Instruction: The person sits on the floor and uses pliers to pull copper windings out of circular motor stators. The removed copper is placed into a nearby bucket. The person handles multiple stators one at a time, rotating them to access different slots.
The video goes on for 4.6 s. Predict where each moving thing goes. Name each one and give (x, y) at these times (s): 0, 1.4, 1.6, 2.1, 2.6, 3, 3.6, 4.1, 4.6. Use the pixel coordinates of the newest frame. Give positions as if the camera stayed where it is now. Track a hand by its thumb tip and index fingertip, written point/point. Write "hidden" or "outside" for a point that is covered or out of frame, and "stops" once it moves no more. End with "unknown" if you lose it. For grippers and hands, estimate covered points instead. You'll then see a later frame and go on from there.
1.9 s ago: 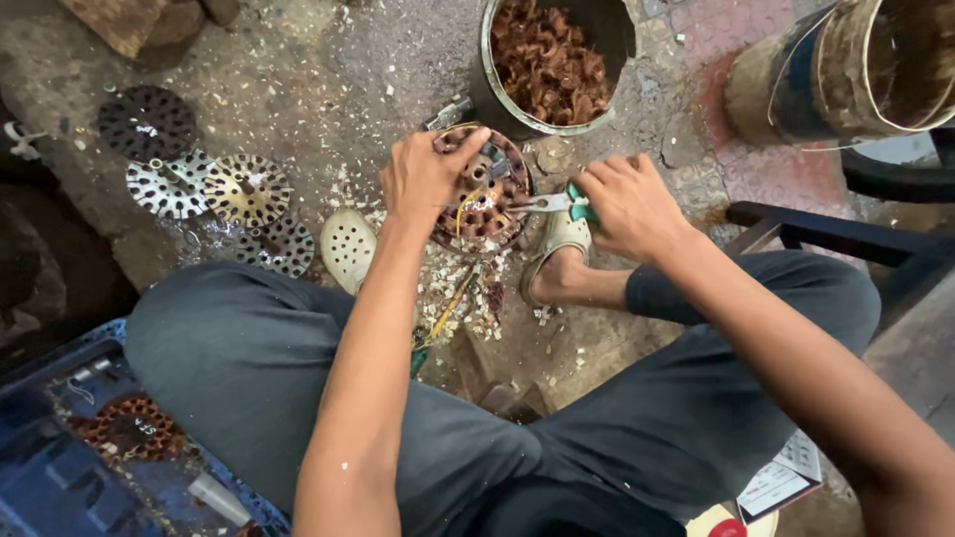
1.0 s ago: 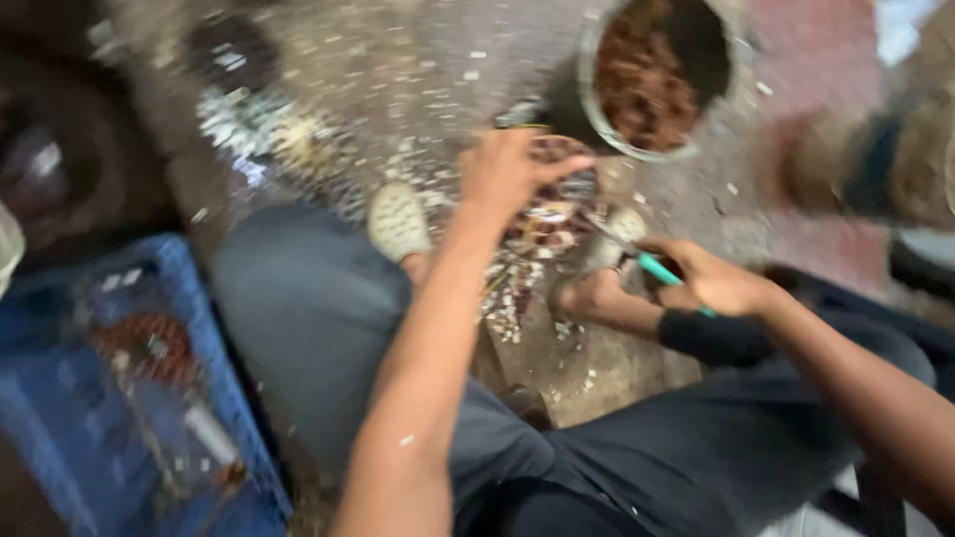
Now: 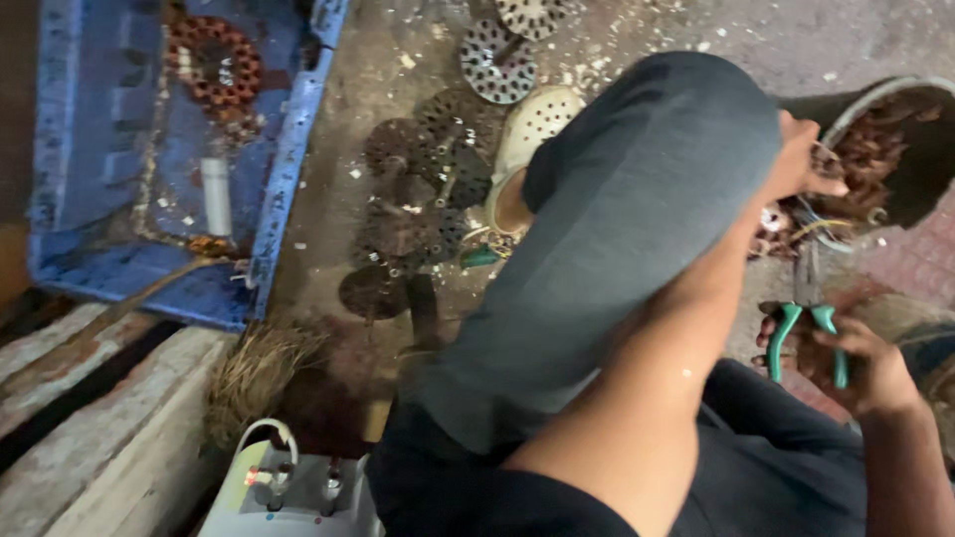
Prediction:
green-handled long-nose pliers: (806, 306) (808, 364) (775, 361) (791, 288) (796, 318) (804, 312) (774, 314) (801, 299) (719, 356)
copper-wound stator with yellow wires: (791, 212) (741, 202) (750, 200) (751, 210) (752, 208) (748, 205) (745, 205) (740, 204) (751, 202)
left hand: (852, 194)/(806, 141) (803, 200)/(771, 150) (807, 202)/(771, 154) (818, 210)/(786, 154) (812, 210)/(783, 156) (808, 208)/(777, 157) (805, 205)/(773, 156) (792, 202)/(766, 154) (805, 209)/(776, 147)
right hand: (819, 336)/(789, 316) (776, 392)/(800, 358) (759, 389)/(747, 361) (780, 315)/(816, 284) (767, 347)/(820, 300) (798, 356)/(816, 291) (769, 349)/(788, 286) (768, 315)/(835, 268) (700, 382)/(698, 348)

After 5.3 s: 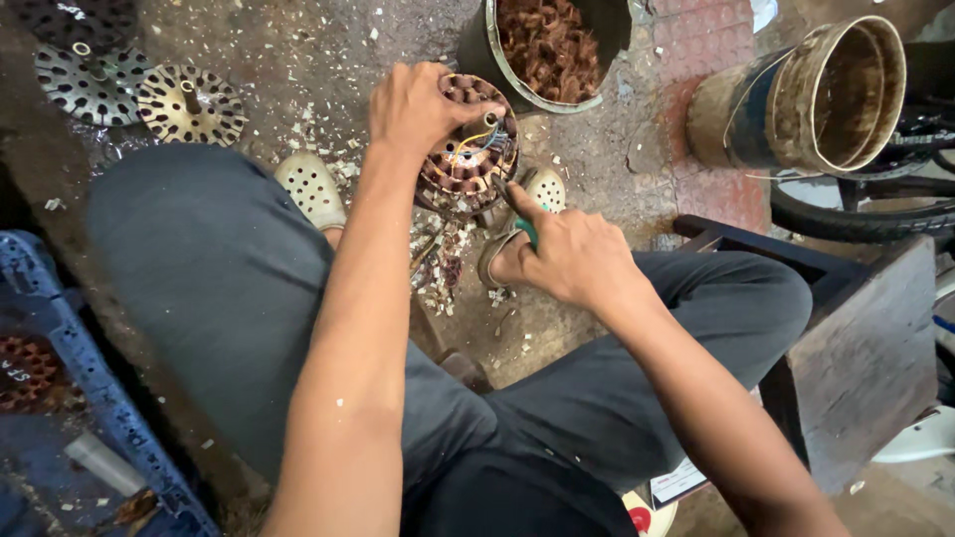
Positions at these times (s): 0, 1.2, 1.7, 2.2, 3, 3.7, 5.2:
green-handled long-nose pliers: (522, 221) (520, 212) (516, 240) (520, 249) (497, 235) (505, 234) (543, 273)
copper-wound stator with yellow wires: (467, 140) (468, 140) (463, 145) (461, 136) (462, 132) (467, 131) (500, 151)
left hand: (499, 113)/(444, 75) (500, 115)/(457, 91) (500, 110)/(449, 85) (495, 104)/(439, 85) (495, 107)/(440, 85) (498, 107)/(442, 79) (509, 137)/(504, 114)
right hand: (520, 245)/(515, 179) (516, 255)/(506, 187) (509, 269)/(508, 188) (517, 278)/(492, 260) (510, 263)/(467, 245) (518, 257)/(468, 236) (548, 306)/(532, 284)

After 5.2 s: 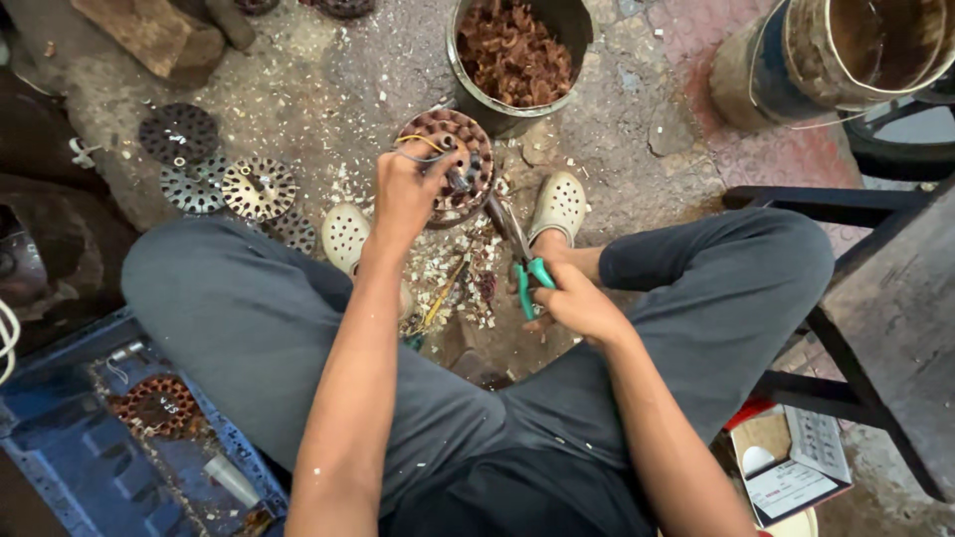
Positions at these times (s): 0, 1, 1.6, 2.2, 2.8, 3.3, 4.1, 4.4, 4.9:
green-handled long-nose pliers: (527, 264) (494, 172) (479, 215) (462, 208) (473, 202) (465, 244) (481, 175) (485, 172) (466, 167)
left hand: (450, 148)/(443, 131) (404, 123)/(394, 111) (405, 122)/(399, 111) (438, 137)/(402, 114) (442, 141)/(403, 119) (444, 141)/(410, 122) (443, 139)/(408, 126) (426, 129)/(409, 127) (413, 127)/(407, 126)
right hand: (535, 293)/(520, 276) (514, 172)/(512, 167) (477, 208)/(476, 232) (487, 242)/(462, 220) (480, 261)/(482, 196) (475, 305)/(456, 287) (515, 195)/(498, 162) (505, 198)/(517, 172) (494, 167)/(478, 150)

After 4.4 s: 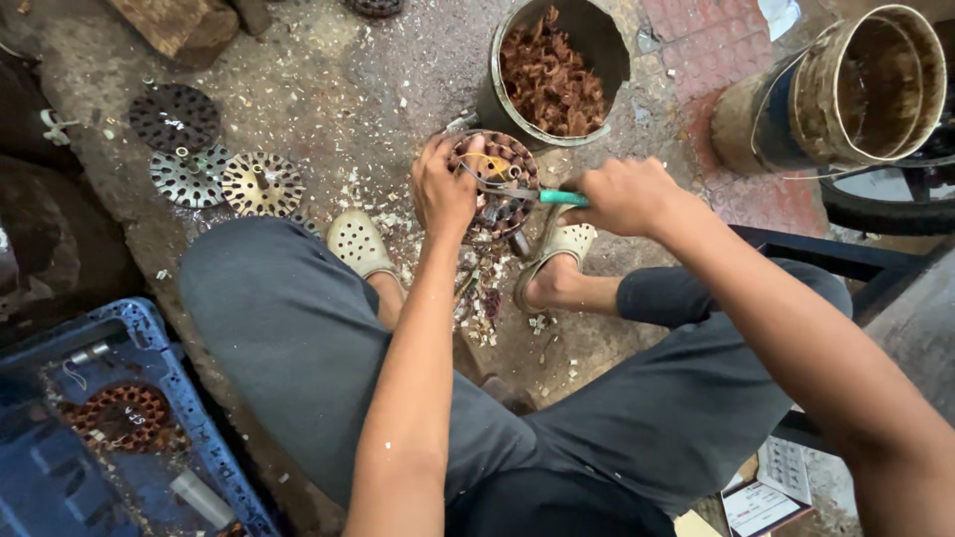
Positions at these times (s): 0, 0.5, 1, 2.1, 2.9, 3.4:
green-handled long-nose pliers: (543, 195) (532, 190) (532, 184) (522, 224) (546, 200) (530, 222)
left hand: (483, 144)/(458, 137) (467, 139)/(454, 136) (467, 141)/(453, 138) (474, 138)/(464, 135) (468, 135)/(463, 136) (429, 138)/(452, 137)
right hand: (565, 224)/(574, 197) (563, 194)/(548, 175) (563, 200)/(541, 154) (523, 257)/(542, 242) (572, 214)/(556, 170) (531, 233)/(532, 242)

